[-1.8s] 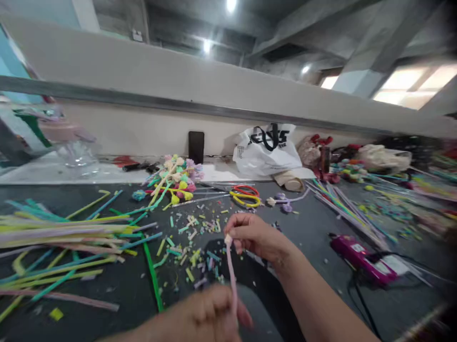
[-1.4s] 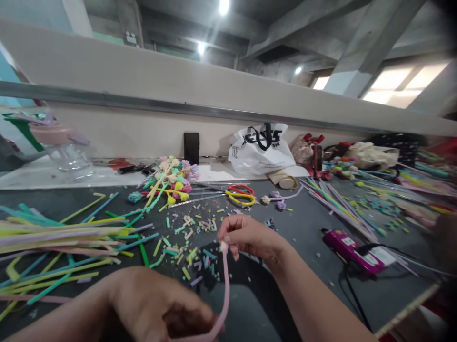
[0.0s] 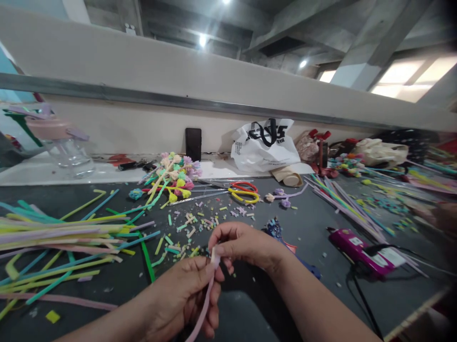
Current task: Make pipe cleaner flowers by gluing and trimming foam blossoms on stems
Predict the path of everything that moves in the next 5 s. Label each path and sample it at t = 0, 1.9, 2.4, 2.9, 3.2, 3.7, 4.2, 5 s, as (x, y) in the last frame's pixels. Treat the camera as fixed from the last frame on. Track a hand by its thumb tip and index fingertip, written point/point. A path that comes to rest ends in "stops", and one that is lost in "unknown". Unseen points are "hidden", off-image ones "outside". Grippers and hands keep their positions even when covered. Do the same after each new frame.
pink pipe cleaner flower stem: (206, 304) (162, 323) (198, 326) (202, 316) (202, 317) (185, 296) (184, 299) (187, 308)
short cream pipe cleaner piece: hidden hidden hidden hidden hidden (214, 230) (212, 240) (207, 256)
left hand: (216, 261)/(220, 275) (176, 230)/(179, 233) (213, 287)/(214, 305) (213, 288)/(215, 309) (209, 296)/(215, 313) (194, 251)/(198, 262) (197, 258)/(204, 269) (207, 270)/(206, 278)
right hand: (217, 252)/(211, 248) outside unknown

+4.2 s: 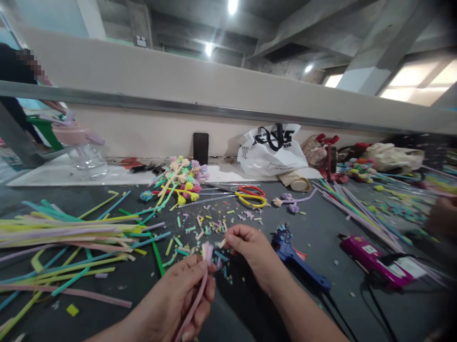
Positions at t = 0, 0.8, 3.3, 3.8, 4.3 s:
pink pipe cleaner flower stem: (197, 299) (200, 308) (223, 336) (223, 336) (220, 327)
blue hot glue gun: (296, 259) (296, 259) hidden hidden (313, 288)
short cream pipe cleaner piece: (222, 243) (217, 259) hidden hidden hidden
left hand: (208, 259)/(215, 271) (219, 271)/(218, 280) (226, 294)/(222, 309) (226, 297)/(221, 311) (226, 280)/(223, 297)
right hand: (226, 235)/(228, 240) (219, 252)/(221, 260) unknown

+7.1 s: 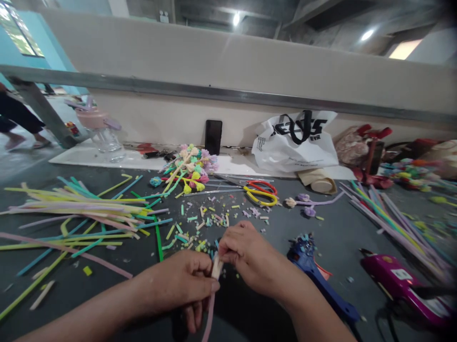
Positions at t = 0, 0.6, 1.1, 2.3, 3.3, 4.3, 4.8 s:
pink pipe cleaner flower stem: (211, 312) (214, 310) (213, 310) (220, 298) (201, 292) (205, 303) (197, 315)
short cream pipe cleaner piece: (217, 268) (216, 267) (214, 267) (233, 250) (216, 247) (217, 257) (218, 255)
left hand: (214, 290)/(214, 292) (222, 285)/(212, 292) (223, 274)/(212, 292) (208, 333)/(208, 312) (213, 257)/(215, 271) (223, 258)/(221, 271) (216, 270)/(222, 279)
right hand: (226, 253)/(225, 263) (232, 254)/(226, 264) (223, 252)/(218, 258) (232, 242)/(237, 236) (216, 256)/(215, 246) (222, 261)/(217, 253) (221, 261)/(217, 253)

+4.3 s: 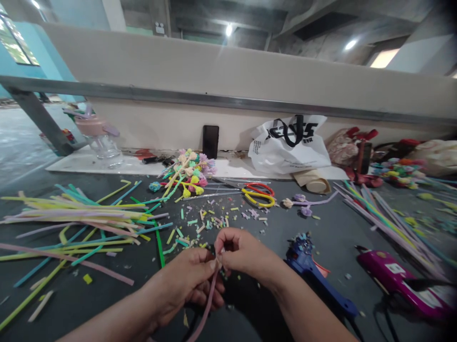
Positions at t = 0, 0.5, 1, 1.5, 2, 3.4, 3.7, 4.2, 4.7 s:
pink pipe cleaner flower stem: (208, 304) (201, 317) (205, 295) (200, 297) (197, 304) (192, 313) (193, 314) (199, 306) (180, 325)
short cream pipe cleaner piece: (218, 258) (220, 256) (221, 254) (220, 257) (222, 258) (220, 260) (220, 260) (220, 262) (213, 241)
left hand: (224, 259)/(223, 272) (218, 271)/(223, 281) (223, 262)/(223, 281) (222, 262)/(222, 284) (225, 264)/(221, 285) (221, 256)/(226, 273) (221, 258)/(226, 279) (225, 265)/(221, 285) (211, 257)/(211, 267)
right hand: (223, 262)/(218, 254) (222, 262)/(218, 254) (227, 265)/(219, 248) (222, 259)/(220, 255) (220, 242)/(219, 249) (227, 258)/(220, 251) (227, 259)/(220, 253) (222, 252)/(216, 246) (331, 273)/(327, 252)

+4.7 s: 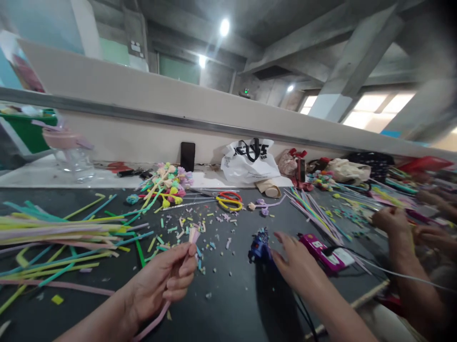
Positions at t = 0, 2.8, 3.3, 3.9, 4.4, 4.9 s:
pink pipe cleaner flower stem: (169, 302) (179, 292) (178, 290) (188, 310) (187, 287) (183, 268)
blue hot glue gun: (267, 257) hidden (267, 245) (252, 237) stops
short cream pipe cleaner piece: (193, 235) (201, 244) (198, 240) (213, 286) (207, 264) (196, 235)
left hand: (192, 247)/(192, 254) (198, 252)/(197, 266) (194, 247)/(195, 262) (207, 289)/(203, 306) (199, 266)/(199, 281) (191, 242)/(193, 253)

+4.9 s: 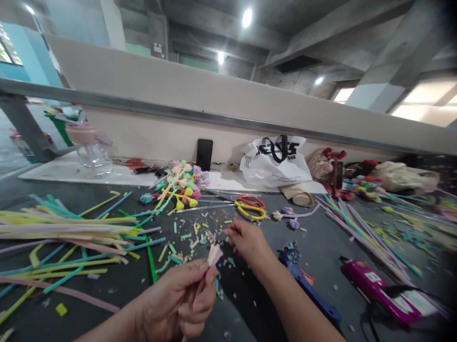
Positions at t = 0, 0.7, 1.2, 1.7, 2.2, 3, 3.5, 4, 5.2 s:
pink pipe cleaner flower stem: (197, 300) (195, 296) (195, 303) (194, 305) (194, 301) (191, 303) (190, 305) (191, 310) (199, 328)
short cream pipe cleaner piece: (214, 255) (211, 250) (212, 253) (212, 254) (212, 256) (212, 256) (214, 259) (216, 263) (225, 269)
short cream pipe cleaner piece: hidden (224, 250) (220, 258) (215, 258) (215, 260) (214, 258) (217, 261) (219, 265) (229, 269)
left hand: (207, 263)/(210, 281) (205, 259)/(209, 274) (206, 260)/(210, 277) (207, 263)/(210, 280) (209, 265)/(215, 280) (208, 265)/(209, 279) (209, 268)/(209, 284) (211, 267)/(213, 284) (215, 274)/(229, 297)
right hand: (227, 231)/(228, 237) (228, 244)/(232, 246) (224, 251)/(228, 255) (218, 251)/(220, 256) (218, 253)/(220, 257) (222, 255)/(223, 251) (218, 269)/(210, 249) (221, 271)/(214, 264) (223, 282)/(224, 274)

